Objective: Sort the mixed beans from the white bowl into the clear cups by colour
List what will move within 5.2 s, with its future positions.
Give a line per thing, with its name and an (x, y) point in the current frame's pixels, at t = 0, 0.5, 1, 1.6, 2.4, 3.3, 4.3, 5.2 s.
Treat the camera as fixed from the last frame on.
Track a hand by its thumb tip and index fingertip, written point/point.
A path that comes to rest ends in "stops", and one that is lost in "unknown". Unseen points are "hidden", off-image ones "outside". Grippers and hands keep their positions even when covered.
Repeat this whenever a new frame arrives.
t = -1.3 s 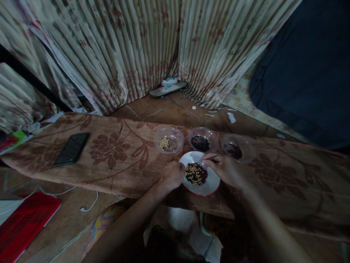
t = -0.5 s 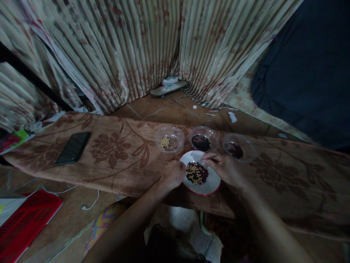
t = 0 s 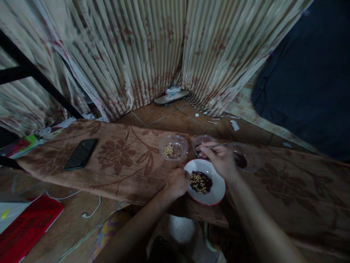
clear plastic spoon: (209, 148) (223, 160) (215, 170) (215, 170) hidden (217, 171) stops
right hand: (201, 148)/(199, 149) (218, 161)/(216, 162) (212, 171)/(209, 173) (212, 171)/(210, 172) unknown

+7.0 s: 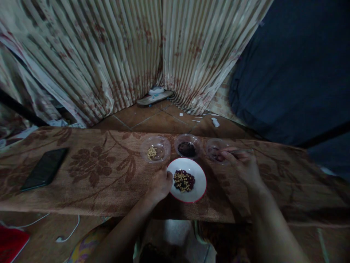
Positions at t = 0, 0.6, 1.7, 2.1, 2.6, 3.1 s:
clear plastic spoon: (227, 152) (202, 166) (222, 154) (231, 152) (197, 170) (195, 171)
right hand: (223, 152)/(220, 154) (201, 167)/(199, 169) (219, 155)/(217, 157) (228, 149)/(226, 151) (195, 173)/(193, 176) (191, 176)/(190, 176)

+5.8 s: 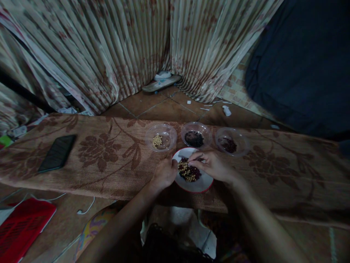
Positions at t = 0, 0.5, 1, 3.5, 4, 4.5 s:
clear plastic spoon: (194, 161) (205, 156) stops
right hand: (191, 163)/(189, 164) (202, 158)/(201, 160) (200, 160)/(199, 163) stops

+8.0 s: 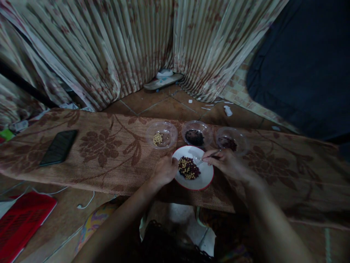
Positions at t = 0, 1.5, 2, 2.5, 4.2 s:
clear plastic spoon: (207, 157) (255, 138) (202, 154) (199, 154) (196, 157)
right hand: (204, 160)/(203, 163) (255, 135)/(252, 137) (199, 155)/(197, 157) (195, 154)/(194, 155) (193, 158)/(192, 161)

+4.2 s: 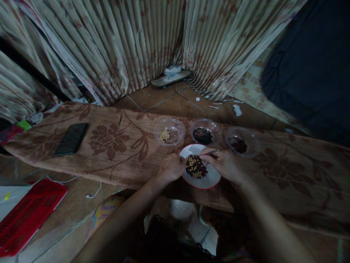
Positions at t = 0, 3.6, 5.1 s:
clear plastic spoon: (205, 156) (213, 154) (213, 154)
right hand: (202, 157)/(200, 159) (210, 156)/(208, 157) (210, 157)/(208, 158)

